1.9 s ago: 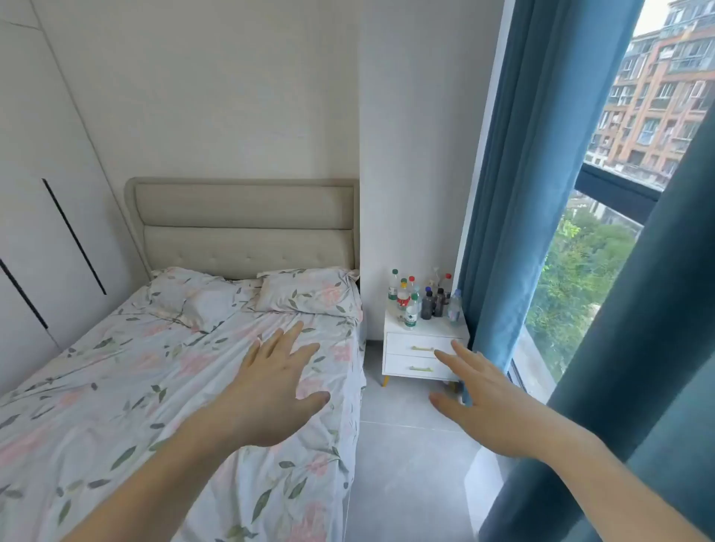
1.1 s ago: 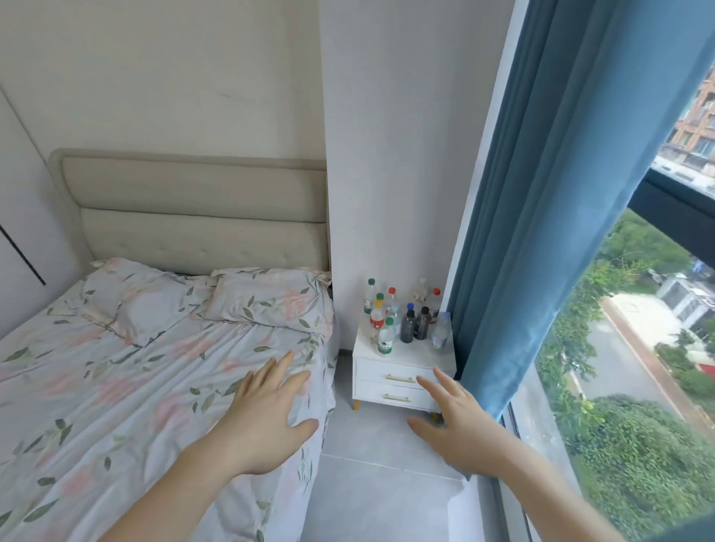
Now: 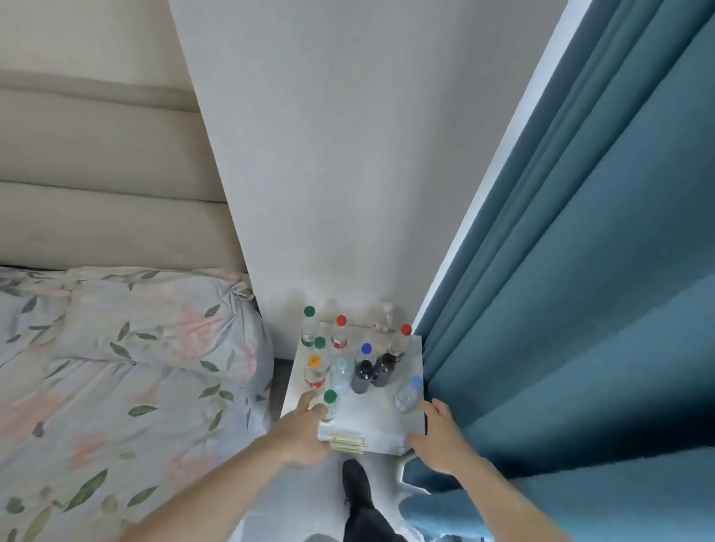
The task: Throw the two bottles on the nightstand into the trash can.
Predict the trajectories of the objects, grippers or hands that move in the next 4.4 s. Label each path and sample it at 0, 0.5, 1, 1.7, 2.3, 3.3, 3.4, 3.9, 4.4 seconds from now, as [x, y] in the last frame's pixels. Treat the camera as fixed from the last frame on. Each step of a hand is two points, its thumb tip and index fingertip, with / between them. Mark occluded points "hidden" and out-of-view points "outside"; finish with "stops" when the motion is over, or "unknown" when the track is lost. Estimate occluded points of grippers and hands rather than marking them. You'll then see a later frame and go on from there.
clear bottle with green cap: [330, 406] [330, 406] [328, 410] outside hidden hidden hidden hidden hidden
clear bottle with blue cap: [409, 394] [409, 394] [406, 399] outside hidden hidden hidden hidden hidden
left hand: [328, 443]/[325, 412] [352, 406]/[344, 391] [338, 409]/[342, 400] outside unknown
right hand: [410, 438]/[415, 406] [414, 387]/[410, 371] [404, 383]/[403, 380] outside unknown

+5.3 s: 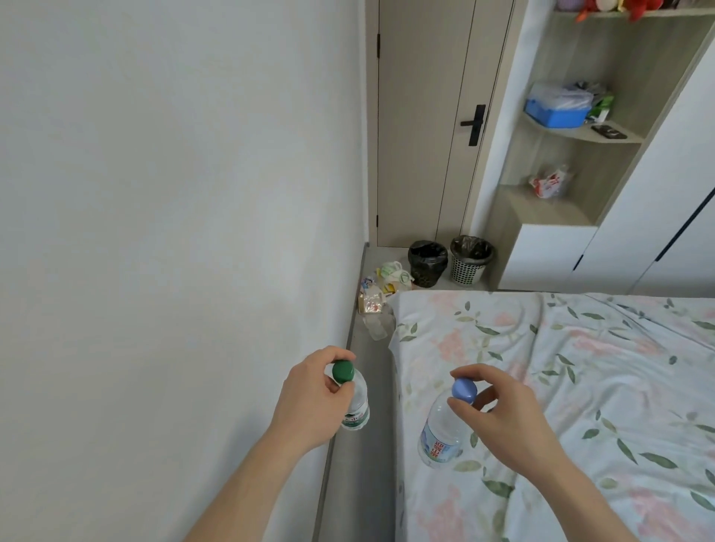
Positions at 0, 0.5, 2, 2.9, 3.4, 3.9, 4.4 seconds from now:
clear bottle with green cap: [352, 397] [385, 279] [415, 174] [427, 161] [414, 149] [422, 143] [462, 169]
clear bottle with blue cap: [447, 426] [452, 292] [442, 176] [453, 165] [438, 158] [446, 154] [483, 175]
left hand: [347, 383]/[357, 361] [382, 263]/[391, 247] [415, 163]/[421, 157] [427, 153]/[432, 148] [412, 147]/[415, 143] [419, 143]/[421, 138] [459, 169]/[462, 168]
right hand: [454, 400]/[453, 378] [461, 282]/[461, 267] [449, 176]/[452, 170] [457, 164]/[460, 161] [442, 158]/[444, 155] [450, 156]/[452, 151] [488, 174]/[487, 175]

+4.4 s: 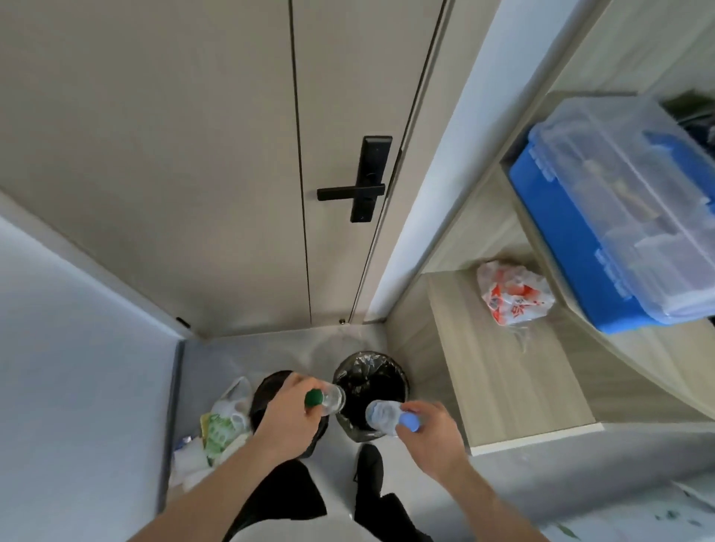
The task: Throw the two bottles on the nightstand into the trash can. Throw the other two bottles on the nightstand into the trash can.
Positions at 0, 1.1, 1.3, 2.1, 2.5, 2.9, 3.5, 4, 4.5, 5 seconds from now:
clear bottle with green cap: [327, 398] [360, 387] [357, 385] [346, 371] hidden hidden hidden hidden hidden hidden
clear bottle with blue cap: [389, 417] [374, 391] [371, 393] [355, 393] hidden hidden hidden hidden hidden hidden
left hand: [318, 406]/[327, 391] [356, 405]/[362, 395] [354, 404]/[360, 392] [321, 435]/[322, 409] outside/[219, 524] outside unknown
right hand: [402, 427]/[400, 408] [378, 396]/[379, 387] [376, 399]/[377, 389] [365, 406]/[364, 384] [298, 473]/[277, 437] outside outside unknown

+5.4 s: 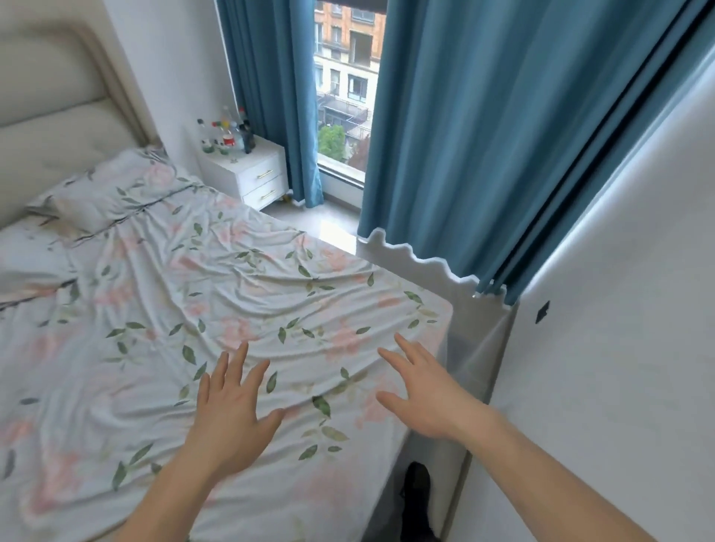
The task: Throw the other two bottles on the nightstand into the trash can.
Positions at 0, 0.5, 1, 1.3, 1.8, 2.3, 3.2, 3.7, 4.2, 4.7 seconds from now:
left hand: [283, 399]/[266, 352] [370, 292]/[341, 263] [394, 239]/[369, 214] [413, 209]/[387, 189] [437, 166]/[411, 150] [442, 137]/[414, 131] [391, 126]/[370, 120] [327, 95]/[308, 87] [282, 89]/[266, 83] [247, 90]/[232, 85]
right hand: [377, 388]/[380, 342] [426, 273]/[415, 247] [443, 231]/[431, 209] [452, 200]/[438, 183] [468, 154]/[452, 140] [467, 133]/[452, 122] [414, 109]/[397, 103] [352, 92]/[339, 86] [303, 85]/[292, 79] [267, 86]/[258, 83]

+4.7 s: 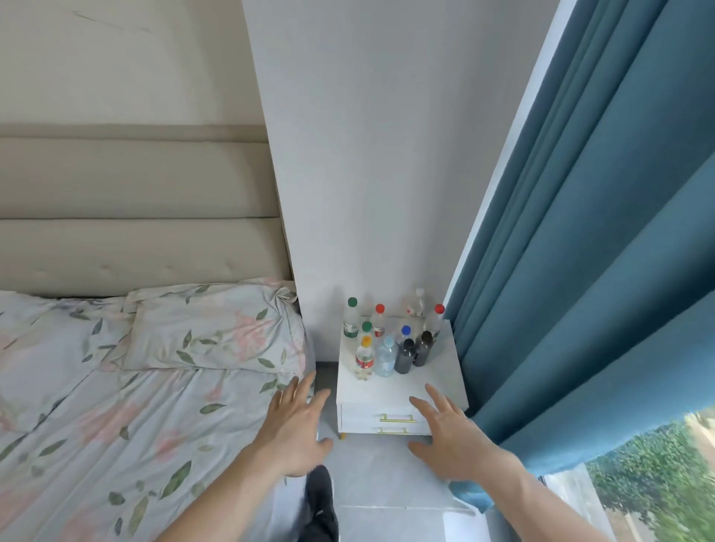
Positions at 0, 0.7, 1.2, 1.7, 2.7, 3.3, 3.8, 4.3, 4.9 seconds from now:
red-label bottle with yellow cap: [365, 355] [365, 355] [365, 355] [361, 353] outside outside hidden hidden hidden
pale blue bottle with light blue cap: [385, 356] [385, 356] [385, 356] [386, 356] [301, 519] outside hidden hidden hidden
left hand: [331, 432]/[327, 382] [356, 354]/[361, 334] [367, 353]/[369, 342] [361, 343]/[372, 340] outside unknown
right hand: [410, 439]/[412, 394] [395, 349]/[395, 328] [394, 350]/[383, 337] [398, 338]/[387, 335] [311, 515]/[294, 519] outside unknown

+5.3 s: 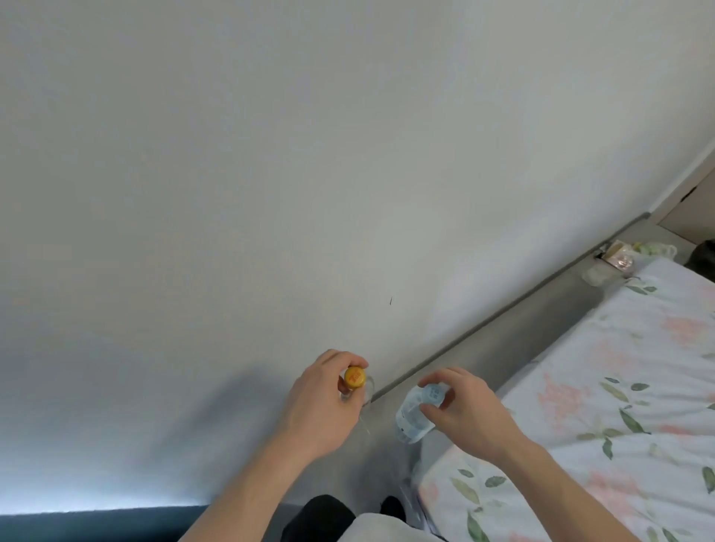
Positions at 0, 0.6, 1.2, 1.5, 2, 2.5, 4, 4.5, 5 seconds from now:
red-label bottle with yellow cap: [359, 386] [438, 288] [568, 216] [650, 191] outside outside outside outside outside
pale blue bottle with light blue cap: [420, 411] [468, 326] [593, 253] [672, 224] outside outside outside outside outside
left hand: [361, 383]/[368, 367] [440, 284]/[451, 273] [572, 211]/[585, 204] [656, 187]/[672, 180] outside outside outside outside outside
right hand: [426, 407]/[420, 391] [479, 324]/[480, 311] [604, 252]/[608, 242] [683, 225]/[688, 214] outside outside outside outside outside

